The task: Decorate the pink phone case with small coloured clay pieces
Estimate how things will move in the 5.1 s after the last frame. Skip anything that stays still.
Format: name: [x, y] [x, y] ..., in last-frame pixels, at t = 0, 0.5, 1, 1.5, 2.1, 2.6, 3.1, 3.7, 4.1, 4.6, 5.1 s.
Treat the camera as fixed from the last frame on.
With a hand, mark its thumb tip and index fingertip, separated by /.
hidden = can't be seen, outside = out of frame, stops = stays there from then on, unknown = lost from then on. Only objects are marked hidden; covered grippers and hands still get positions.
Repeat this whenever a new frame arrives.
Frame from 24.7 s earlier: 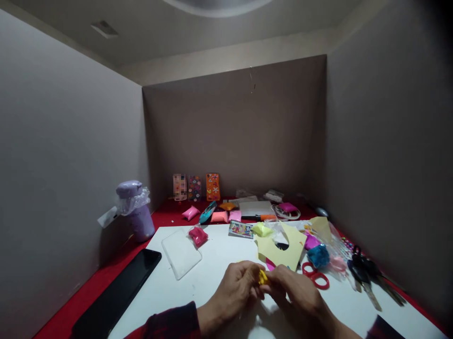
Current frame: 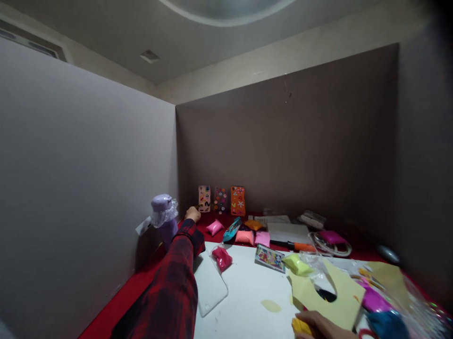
yellow clay lump: hidden [304, 329] [310, 325] [311, 326] stops
small red-orange clay piece: hidden [238, 210] [288, 244] [285, 288] [275, 304] [276, 304] [268, 293] [268, 291] [264, 287] [265, 279] [270, 281]
left hand: [208, 206]/[204, 205] [239, 204]/[242, 206] [288, 239]/[290, 236] [290, 290]/[283, 286] [273, 288]/[271, 286] [281, 301]/[276, 296] [270, 284]/[266, 278] [270, 287]/[266, 280] [268, 283]/[264, 276] [269, 277]/[269, 273] [270, 278]/[273, 274]

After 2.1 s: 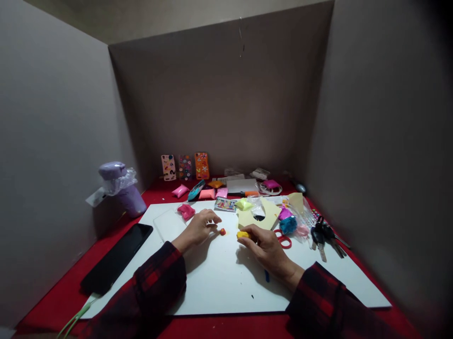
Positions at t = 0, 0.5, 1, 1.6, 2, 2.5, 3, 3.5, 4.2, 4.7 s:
small red-orange clay piece: [222, 232] [223, 232] [219, 227] [219, 227] [217, 225] [217, 219] [219, 218] [218, 220] [217, 223] [215, 224]
left hand: [221, 222]/[221, 222] [227, 229]/[224, 227] [220, 221]/[219, 219] [221, 224]/[219, 221] [219, 222]/[218, 218] [219, 216]/[220, 215] [219, 216]/[222, 214] [219, 216]/[219, 213] [221, 220]/[220, 216] [220, 222]/[219, 217]

